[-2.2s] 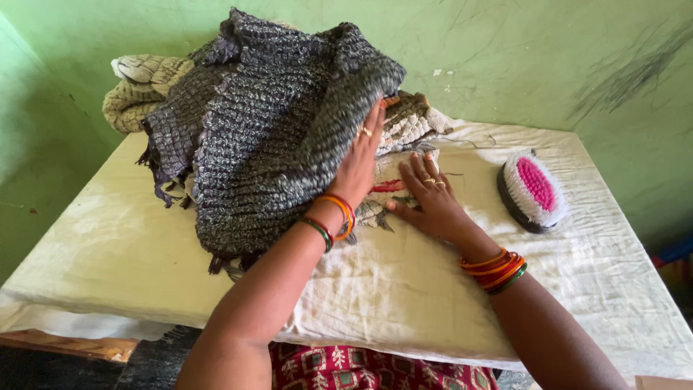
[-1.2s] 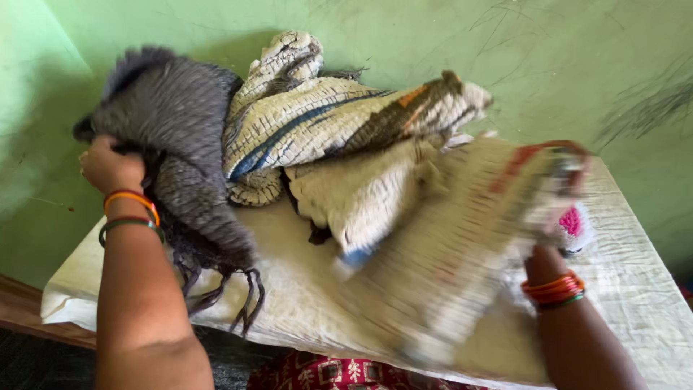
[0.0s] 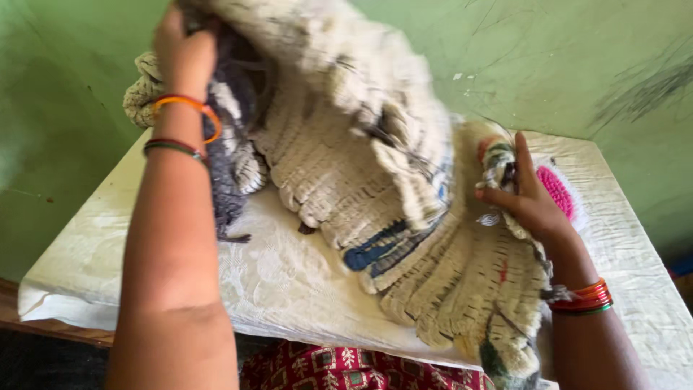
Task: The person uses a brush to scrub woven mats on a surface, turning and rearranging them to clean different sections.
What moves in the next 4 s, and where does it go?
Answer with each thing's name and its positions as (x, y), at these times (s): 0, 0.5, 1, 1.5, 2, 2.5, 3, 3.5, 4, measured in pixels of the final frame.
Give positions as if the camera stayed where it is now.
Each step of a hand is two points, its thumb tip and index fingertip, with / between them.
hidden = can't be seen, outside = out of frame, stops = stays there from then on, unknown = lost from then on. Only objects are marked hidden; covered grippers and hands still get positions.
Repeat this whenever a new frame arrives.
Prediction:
oval scrub brush with pink and white bristles: (557, 195) (557, 195) (564, 218) (552, 232) (584, 225) (584, 194) (585, 184) (541, 197) (513, 193)
cream woven mat with coloured stripes: (390, 184) (351, 181) (411, 203) (411, 201) (411, 198) (435, 192) (427, 183) (431, 180) hidden
dark grey speckled woven mat: (230, 152) (230, 152) (230, 152) (230, 152) (217, 117) (233, 119) (228, 129) (235, 122) (235, 122)
left hand: (211, 21)/(195, 3) (149, 39)/(123, 3) (353, 124)/(358, 99) (397, 134)/(372, 99) (375, 143)/(352, 83) (375, 142)/(334, 82) (364, 114)/(350, 59) (395, 58)/(379, 40) unknown
right hand: (481, 196)/(523, 136) (528, 170)/(522, 151) (547, 205)/(579, 188) (522, 196)/(523, 186) (553, 184)/(564, 168) (544, 191)/(575, 171) (528, 218)/(545, 189) (482, 265)/(489, 208) (522, 240)/(522, 216)

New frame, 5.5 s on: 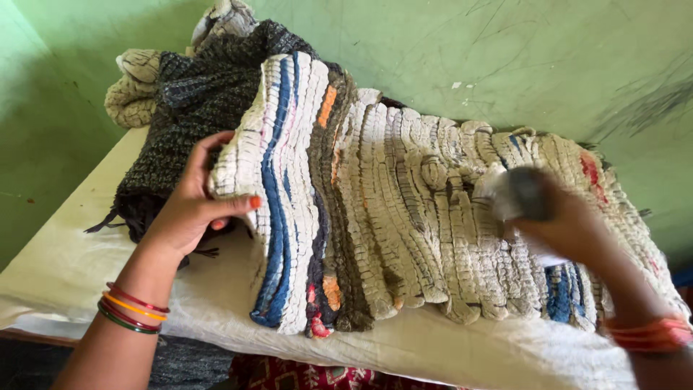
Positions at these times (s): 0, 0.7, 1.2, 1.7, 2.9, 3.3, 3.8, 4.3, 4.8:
oval scrub brush with pink and white bristles: (520, 199) (617, 200) (372, 190) (417, 152) (427, 153) (508, 161) (476, 165) (393, 191) (354, 236)
cream woven mat with coloured stripes: (422, 211) (485, 233) (488, 240) (499, 242) (485, 250) (491, 245) (489, 249) (479, 229) (478, 235)
left hand: (254, 207)/(235, 141) (336, 249)/(347, 214) (338, 170)/(339, 136) (329, 167)/(320, 142) (323, 168)/(321, 145) (319, 170)/(320, 144) (329, 175)/(329, 140) (333, 203)/(342, 161) (335, 181)/(314, 156)
right hand: (524, 225)/(540, 191) (580, 234)/(625, 186) (375, 214)/(381, 166) (403, 175)/(415, 143) (424, 161)/(411, 152) (479, 171)/(499, 149) (461, 184)/(469, 160) (398, 212)/(403, 184) (365, 252)/(369, 205)

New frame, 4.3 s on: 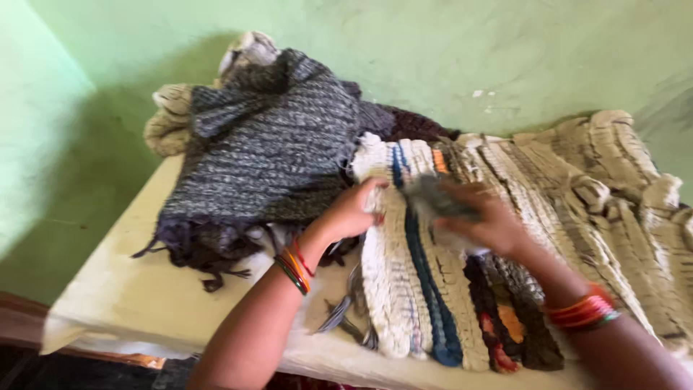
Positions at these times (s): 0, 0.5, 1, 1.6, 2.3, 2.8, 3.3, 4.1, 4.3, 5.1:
oval scrub brush with pink and white bristles: (441, 204) (407, 249) (578, 215) (497, 223) (493, 164) (455, 165) (447, 179) (494, 146) (485, 149) (525, 204)
cream woven mat with coloured stripes: (536, 238) (535, 244) (546, 242) (457, 248) (460, 254) (461, 253) (453, 245) (456, 230) (456, 222) (459, 221)
left hand: (382, 218)/(388, 177) (382, 196)/(361, 174) (395, 170)/(383, 172) (347, 165)/(343, 167) (419, 186)/(413, 160) (416, 184)/(408, 157) (414, 175)/(407, 152) (462, 197)/(449, 167) (436, 175)/(433, 152) (432, 171)/(431, 151)
right hand: (447, 224)/(450, 196) (419, 264)/(419, 218) (563, 229)/(583, 197) (499, 249)/(497, 211) (484, 173)/(494, 169) (445, 185)/(460, 165) (443, 205)/(452, 169) (476, 165)/(496, 132) (471, 166)/(489, 140) (526, 234)/(533, 197)

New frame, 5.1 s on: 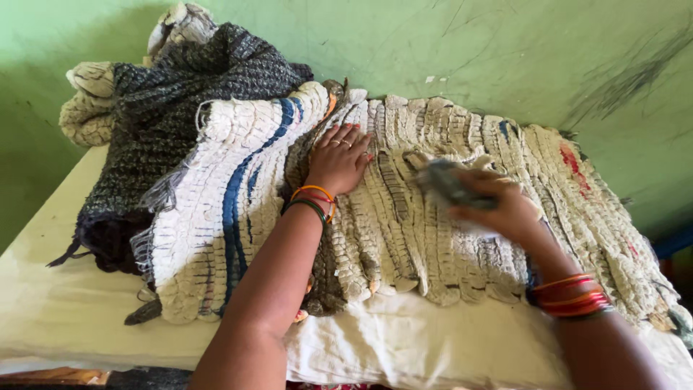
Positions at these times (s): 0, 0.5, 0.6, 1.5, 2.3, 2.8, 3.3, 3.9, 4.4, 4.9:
oval scrub brush with pink and white bristles: (455, 187) (483, 154) (518, 156) (607, 138) (463, 118) (597, 146) (513, 138) (418, 166) (451, 155) (586, 177)
left hand: (366, 155)/(365, 134) (431, 196)/(432, 165) (426, 197)/(426, 167) (388, 162)/(369, 130) (380, 174)/(358, 131) (384, 189)/(358, 129) (361, 206)/(354, 129) (357, 161)/(359, 137) (356, 162)/(361, 138) (367, 158)/(365, 132)
right hand: (456, 217)/(463, 180) (476, 179)/(488, 145) (517, 167)/(526, 153) (576, 148)/(616, 135) (458, 140)/(476, 132) (564, 152)/(595, 152) (499, 148)/(519, 141) (421, 192)/(429, 166) (454, 180)/(460, 170) (560, 191)/(593, 170)

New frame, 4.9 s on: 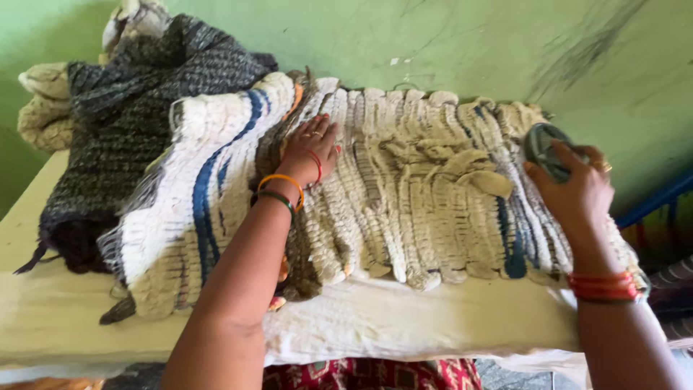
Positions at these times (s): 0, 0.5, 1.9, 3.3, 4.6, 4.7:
oval scrub brush with pink and white bristles: (550, 153) (539, 218) (575, 119) (594, 106) (589, 116) (525, 106)
left hand: (340, 147)/(336, 122) (465, 180)/(501, 164) (491, 163)/(485, 146) (489, 162)/(434, 120) (478, 170)/(432, 122) (471, 165)/(427, 112)
right hand: (527, 168)/(556, 145) (535, 250)/(542, 211) (552, 134)/(577, 117) (565, 127)/(586, 116) (560, 128)/(585, 116) (510, 129)/(524, 110)

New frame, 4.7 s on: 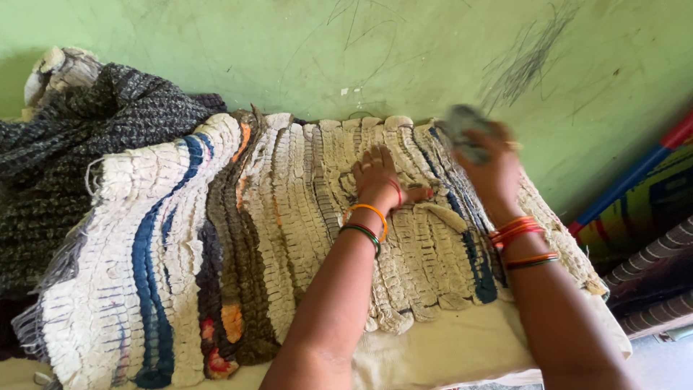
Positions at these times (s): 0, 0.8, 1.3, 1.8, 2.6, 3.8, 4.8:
oval scrub brush with pink and white bristles: (467, 133) (409, 157) (516, 136) (349, 157) (377, 134) (459, 144) (429, 276)
cream woven mat with coloured stripes: (323, 227) (346, 237) (358, 230) (355, 236) (353, 235) (355, 229) (331, 224)
left hand: (425, 192)/(379, 144) (329, 176)/(319, 150) (329, 183)/(309, 148) (340, 190)/(303, 146) (315, 171)/(303, 149) (310, 175)/(305, 152) (402, 206)/(403, 177)
right hand: (456, 156)/(467, 137) (421, 177)/(429, 153) (496, 148)/(517, 139) (343, 180)/(355, 145) (391, 151)/(388, 137) (438, 157)/(461, 139) (436, 313)/(439, 267)

